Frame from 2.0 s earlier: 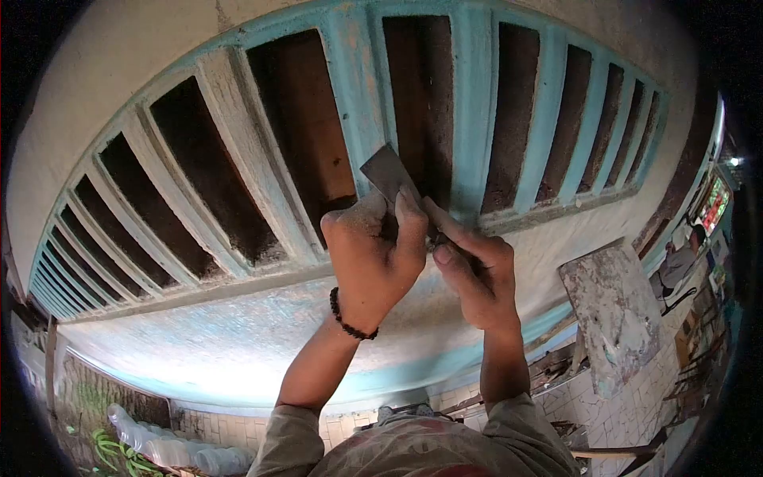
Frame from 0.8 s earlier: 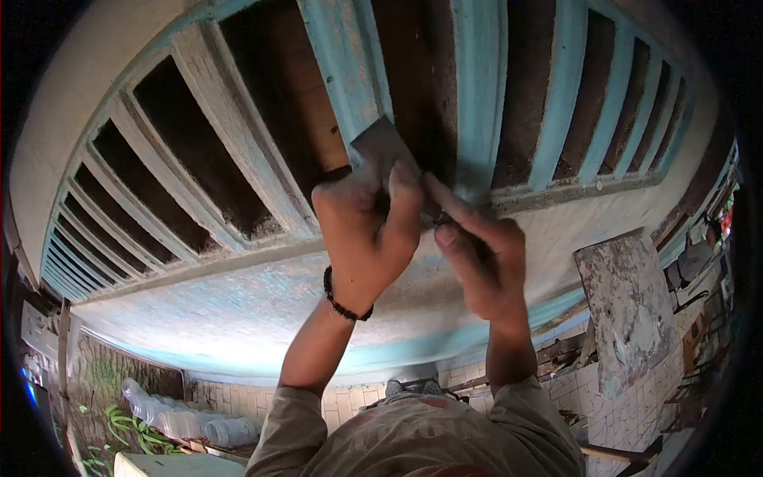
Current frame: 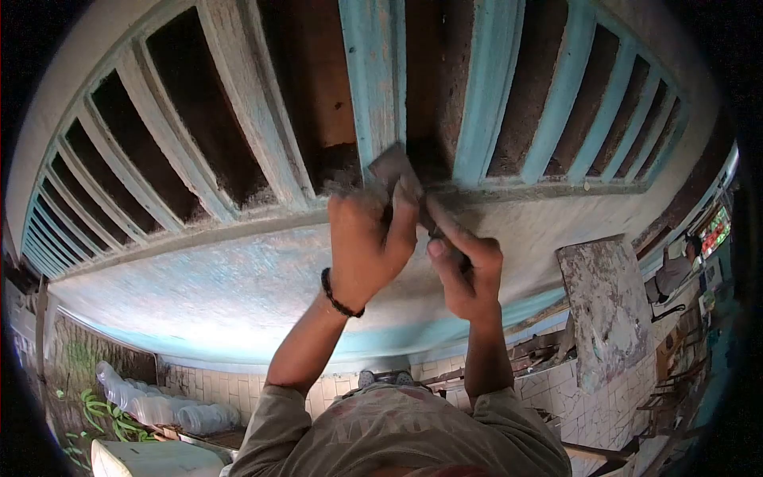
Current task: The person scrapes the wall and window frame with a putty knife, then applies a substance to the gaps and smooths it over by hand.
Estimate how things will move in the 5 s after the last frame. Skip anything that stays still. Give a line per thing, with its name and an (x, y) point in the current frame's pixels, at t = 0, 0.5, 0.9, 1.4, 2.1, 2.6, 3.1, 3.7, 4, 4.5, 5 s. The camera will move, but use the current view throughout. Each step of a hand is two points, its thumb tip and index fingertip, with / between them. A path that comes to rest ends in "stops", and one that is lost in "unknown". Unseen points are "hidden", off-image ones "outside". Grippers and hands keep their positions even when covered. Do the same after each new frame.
putty knife with yellow wooden handle: (411, 194) (400, 207) (406, 214) (407, 205) (408, 212) (401, 207) (403, 199) (407, 185) (408, 182) (407, 174) (408, 187)
left hand: (409, 183)/(402, 210) (399, 208)/(393, 231) (404, 216)/(400, 227) (406, 205)/(401, 223) (409, 213)/(403, 240) (403, 208)/(400, 229) (404, 204)/(396, 231) (408, 186)/(399, 216) (406, 179)/(396, 206) (405, 175)/(392, 205) (403, 179)/(397, 200)
right hand: (435, 239)/(436, 194) (422, 255)/(422, 214) (424, 263)/(426, 228) (431, 252)/(427, 217) (433, 256)/(429, 223) (425, 254)/(425, 218) (424, 248)/(425, 209) (434, 235)/(430, 197) (433, 231)/(430, 190) (430, 230)/(430, 186) (416, 231)/(427, 188)

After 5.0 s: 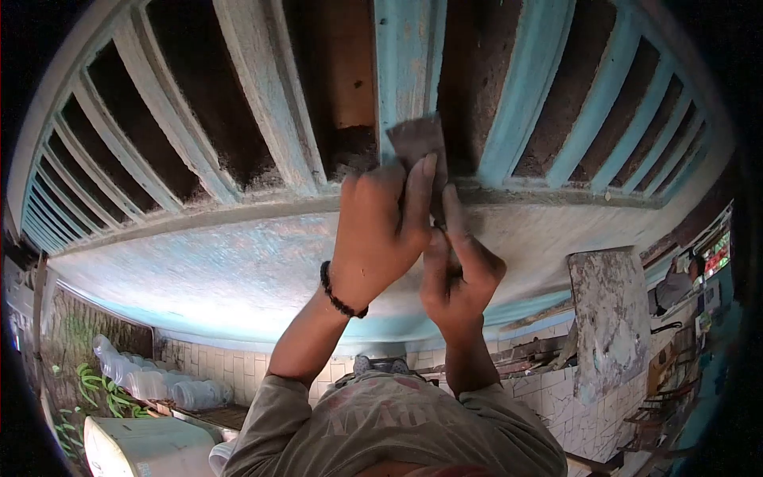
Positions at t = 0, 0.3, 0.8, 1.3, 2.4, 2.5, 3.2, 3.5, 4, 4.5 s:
putty knife with yellow wooden handle: (432, 181) (445, 198) (446, 200) (443, 181) (450, 185) (452, 180) (464, 178) (457, 181) (458, 161) (449, 188)
left hand: (427, 171)/(417, 194) (439, 162)/(428, 188) (438, 149)/(429, 191) (437, 117)/(433, 166) (435, 113)/(437, 159) (434, 105)/(437, 154) (454, 100)/(462, 147) (440, 92)/(449, 143) (437, 78)/(444, 135) (435, 97)/(441, 147)
right hand: (436, 229)/(452, 184) (445, 252)/(465, 187) (441, 255)/(467, 189) (433, 246)/(470, 170) (435, 247)/(476, 171) (436, 243)/(477, 165) (453, 249)/(488, 158) (448, 244)/(485, 157) (446, 235)/(480, 139) (438, 243)/(470, 157)

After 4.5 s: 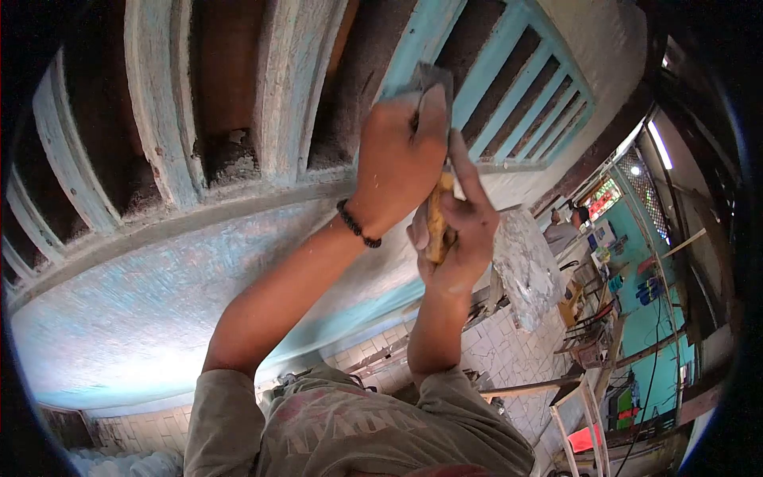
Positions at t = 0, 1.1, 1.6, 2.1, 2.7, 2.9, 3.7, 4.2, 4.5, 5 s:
putty knife with yellow wooden handle: (442, 161) (389, 207) (395, 200) (491, 209) (432, 170) (403, 153) (470, 123) (477, 113) (467, 114) (467, 106)
left hand: (441, 95)/(429, 132) (391, 209)/(387, 227) (397, 196)/(398, 221) (388, 221)/(376, 221) (283, 210)/(288, 231) (271, 215)/(279, 237) (299, 211)/(291, 210) (311, 191)/(291, 206) (310, 197)/(287, 215) (310, 203)/(286, 215)
right hand: (443, 202)/(449, 139) (398, 244)/(404, 207) (405, 239)/(408, 206) (481, 215)/(500, 186) (514, 83)/(489, 86) (467, 77)/(457, 93) (479, 79)/(458, 106) (486, 73)/(463, 89) (466, 66)/(465, 81) (465, 53)/(451, 86)

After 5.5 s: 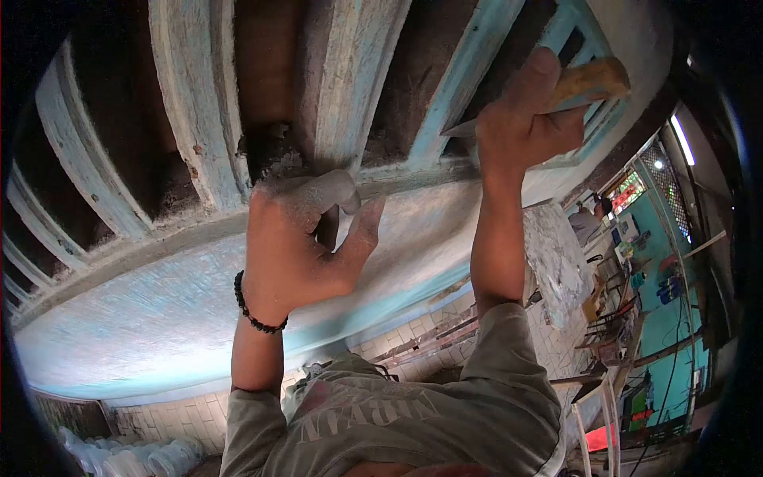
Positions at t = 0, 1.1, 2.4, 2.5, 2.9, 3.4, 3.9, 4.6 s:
putty knife with yellow wooden handle: (536, 104) (518, 130) (511, 130) (512, 128) (522, 135) (513, 136) (499, 129) (498, 145)
left hand: (371, 210)/(342, 223) (370, 205)/(339, 219) (360, 203)/(345, 209) (360, 202)/(343, 209) (365, 205)/(339, 219) (371, 208)/(340, 224) (370, 207)/(340, 225) (373, 203)/(350, 202)
right hand: (532, 56)/(521, 75) (516, 95)/(499, 109) (511, 94)/(499, 106) (503, 95)/(492, 107) (520, 101)/(502, 116) (519, 101)/(499, 124) (520, 93)/(497, 114) (518, 104)/(497, 123)

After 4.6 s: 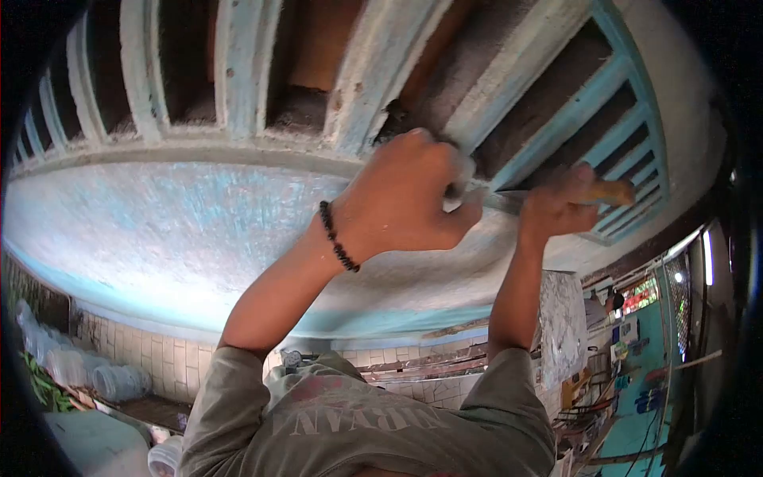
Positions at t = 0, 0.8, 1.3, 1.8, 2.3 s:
putty knife with yellow wooden handle: (565, 194) (563, 192) (575, 196) (582, 187) (568, 188)
left hand: (469, 199)/(451, 192) (463, 202)/(436, 198) (462, 202)/(434, 199) (453, 205)/(424, 197) (457, 205)/(436, 201)
right hand: (590, 167)/(568, 178) (592, 168)/(593, 160) (594, 173)/(573, 167) (587, 155)/(574, 156) (579, 167)/(555, 169)

